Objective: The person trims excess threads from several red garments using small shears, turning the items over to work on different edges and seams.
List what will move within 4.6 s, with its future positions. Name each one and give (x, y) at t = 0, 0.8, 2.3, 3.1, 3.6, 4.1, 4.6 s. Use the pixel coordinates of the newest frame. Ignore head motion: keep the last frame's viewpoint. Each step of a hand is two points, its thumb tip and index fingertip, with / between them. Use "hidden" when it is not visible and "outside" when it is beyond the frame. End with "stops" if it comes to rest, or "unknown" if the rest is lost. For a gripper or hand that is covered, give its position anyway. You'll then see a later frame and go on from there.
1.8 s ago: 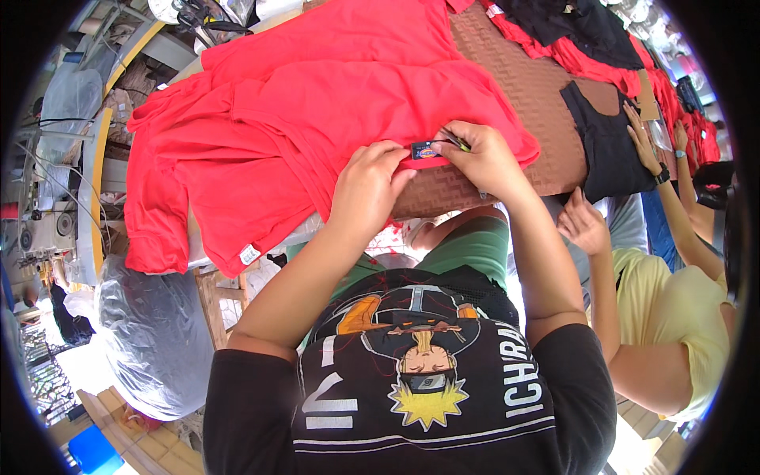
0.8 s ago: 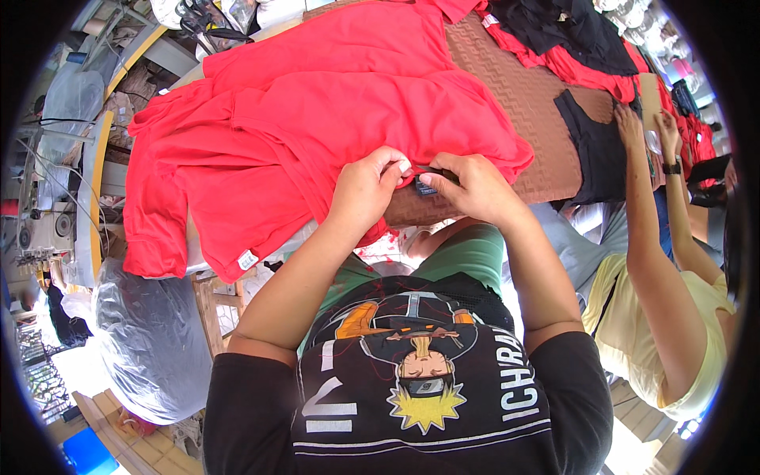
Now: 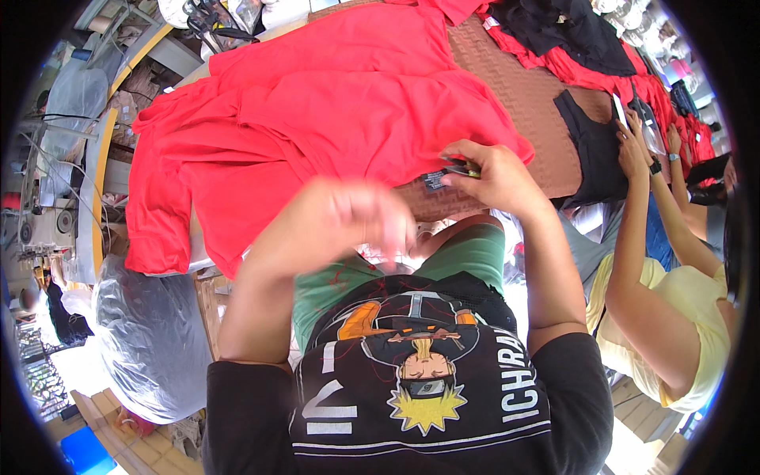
red T-shirt: (340, 140) (342, 140) (342, 149) (344, 145) (336, 130) (325, 145) (309, 149)
small black and yellow thread snips: (461, 169) (444, 169) (436, 178) (491, 171) (530, 117) (547, 61) (299, 51)
left hand: (386, 235)/(396, 231) (384, 192)/(380, 173) (403, 177)/(396, 171) (407, 192)/(407, 176) (361, 164)/(361, 146) (354, 141)/(355, 137) (321, 125)/(341, 132)
right hand: (450, 181)/(448, 154) (442, 180)/(438, 158) (429, 187)/(433, 173) (470, 185)/(477, 164) (519, 129)/(514, 108) (540, 52)/(535, 48) (283, 90)/(244, 96)

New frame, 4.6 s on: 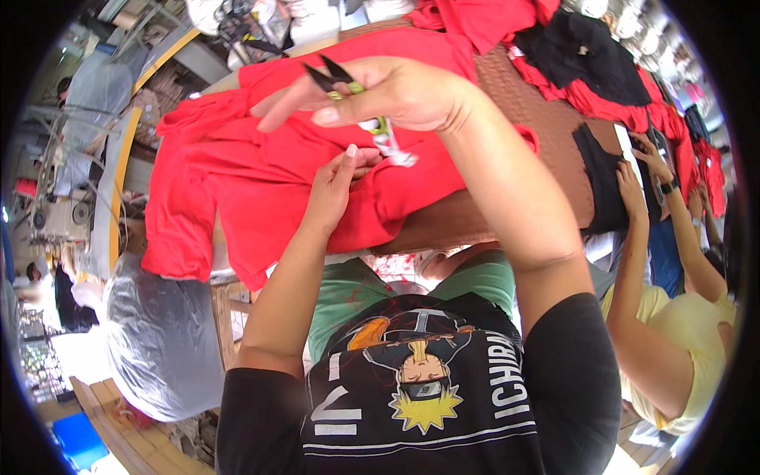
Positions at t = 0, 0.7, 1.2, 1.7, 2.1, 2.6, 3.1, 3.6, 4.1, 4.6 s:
red T-shirt: (338, 172) (347, 174) (329, 170) (349, 163) (356, 162) (361, 163) stops
small black and yellow thread snips: (344, 87) (484, 159) (531, 100) (460, 174) (449, 172) (462, 173) (456, 171) (460, 172) (456, 179) (451, 179)
left hand: (352, 151)/(370, 157) outside (404, 197)/(410, 144) (403, 185)/(404, 168) (411, 168)/(404, 161) (410, 170)/(408, 169) (412, 172)/(412, 175) (419, 185)/(414, 177) (414, 179)/(415, 180) (416, 178)/(418, 173)
right hand: (328, 126)/(287, 125) (482, 160)/(470, 136) (525, 110)/(518, 92) (439, 182)/(440, 183) (423, 182)/(425, 184) (434, 187)/(434, 174) (432, 180)/(431, 176) (432, 182)/(434, 180) (430, 189)/(425, 191) (423, 188)/(423, 192)

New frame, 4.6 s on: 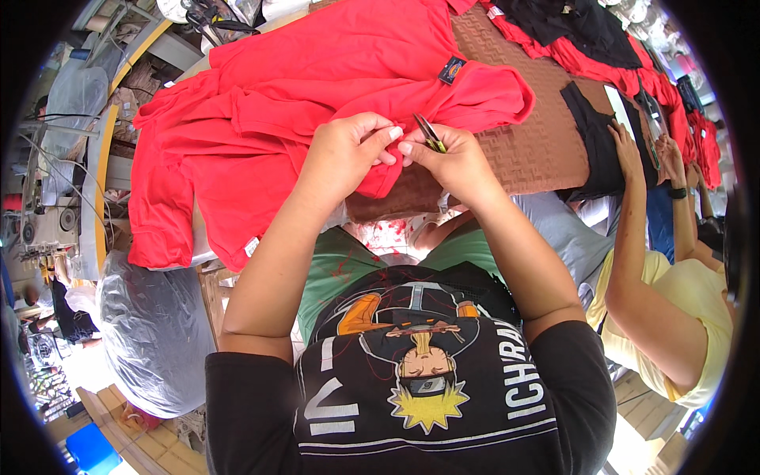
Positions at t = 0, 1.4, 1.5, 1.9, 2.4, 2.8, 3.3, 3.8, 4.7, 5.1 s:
red T-shirt: (336, 122) (335, 129) (335, 130) (335, 130) (334, 131) (334, 131) (331, 135) (331, 135) (341, 126) (350, 132)
small black and yellow thread snips: (431, 135) (442, 152) (440, 154) (437, 158) (435, 159) (438, 158) (444, 152) (480, 120) (471, 130) (487, 145)
left hand: (393, 136)/(395, 132) (409, 142)/(399, 141) (410, 144)/(399, 141) (409, 152)/(399, 145) (408, 154)/(400, 149) (405, 148)/(396, 144) (406, 155)/(397, 153) (347, 146)/(357, 142) (401, 161)/(402, 152) (390, 227)/(372, 244)
right hand: (401, 146)/(402, 152) (428, 166)/(426, 149) (427, 169)/(424, 151) (428, 173)/(427, 158) (429, 175)/(426, 160) (430, 174)/(427, 156) (434, 164)/(433, 145) (471, 132)/(468, 105) (437, 131)/(436, 141) (456, 142)/(456, 150)

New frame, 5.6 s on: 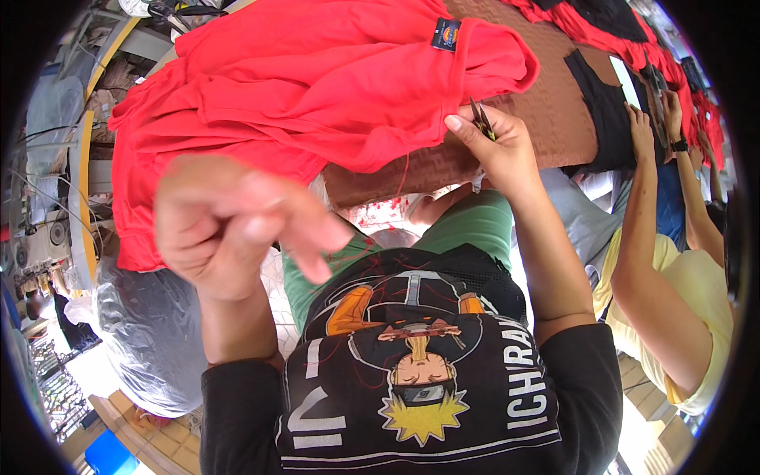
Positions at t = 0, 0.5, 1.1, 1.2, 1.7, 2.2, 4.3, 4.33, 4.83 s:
red T-shirt: (327, 107) (325, 104) (326, 105) (325, 105) (324, 104) (323, 102) (311, 108) stops
small black and yellow thread snips: (483, 122) (481, 129) (480, 134) (479, 133) (478, 134) (479, 133) (436, 134) (436, 135) (433, 150)
left hand: (264, 223)/(270, 185) (373, 128)/(389, 111) (382, 166)/(386, 158) (383, 178)/(385, 169) (416, 205)/(408, 151) (410, 165)/(397, 149) (381, 144)/(379, 130) stops
right hand: (446, 121)/(446, 125) (444, 126)/(445, 122) (443, 128)/(444, 121) (443, 129)/(444, 122) (441, 129)/(444, 125) (442, 130)/(444, 124) (421, 144)/(420, 133) (418, 145)/(416, 135) (415, 160)/(418, 151)

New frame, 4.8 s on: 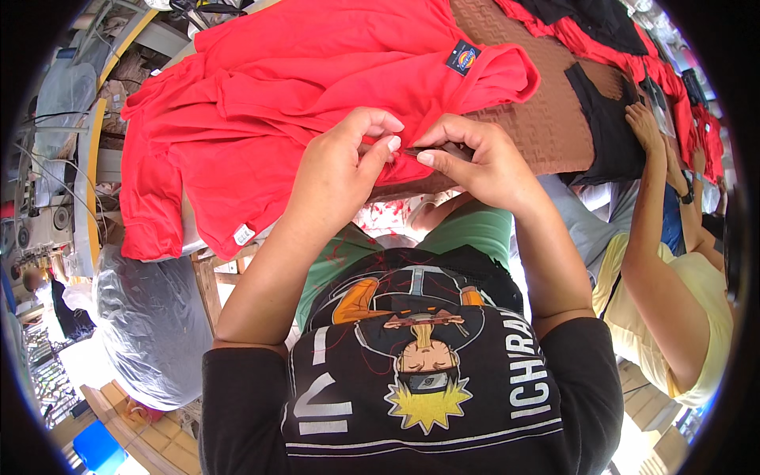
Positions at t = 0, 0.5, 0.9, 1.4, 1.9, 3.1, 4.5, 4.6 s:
small black and yellow thread snips: (438, 151) (444, 146) (455, 142) (449, 156) (436, 160) (460, 162) (449, 143) (448, 141)
left hand: (392, 142)/(392, 129) (398, 159)/(398, 152) (399, 194)/(390, 144) (392, 162)/(395, 155) (394, 156)/(399, 150) (381, 146)/(384, 132) stops
right hand: (422, 160)/(425, 151) (431, 156)/(437, 140) (441, 152)/(444, 132) (432, 160)/(425, 152) (426, 170)/(422, 156) (420, 166)/(420, 143) (423, 149)/(427, 130) (430, 145)/(438, 123)

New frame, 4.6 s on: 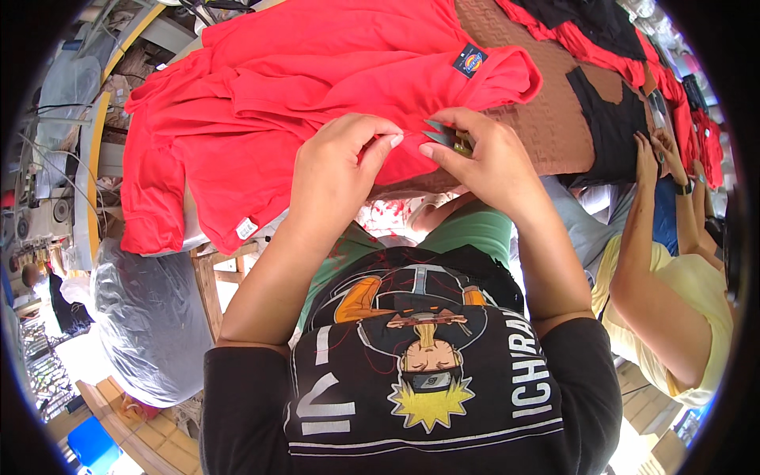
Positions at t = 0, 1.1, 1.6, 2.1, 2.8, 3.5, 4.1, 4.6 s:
red T-shirt: (332, 108) (336, 103) (336, 103) (304, 88) (298, 101) (318, 102) (319, 107) (323, 108)
small black and yellow thread snips: (451, 139) (474, 101) (448, 126) (485, 40) (517, 52) (474, 106) (474, 108) (461, 111)
left hand: (391, 140)/(389, 131) (393, 207)/(383, 176) (347, 117)/(370, 85) (358, 76)/(368, 91) (385, 86)/(395, 78) (412, 116)/(412, 114) stops
right hand: (434, 142)/(442, 121) (462, 112)/(461, 99) (416, 143)/(430, 105) (446, 43)/(472, 61) (478, 51)/(470, 50) (440, 109)/(443, 93) (464, 128)/(462, 91) (456, 123)/(457, 97)

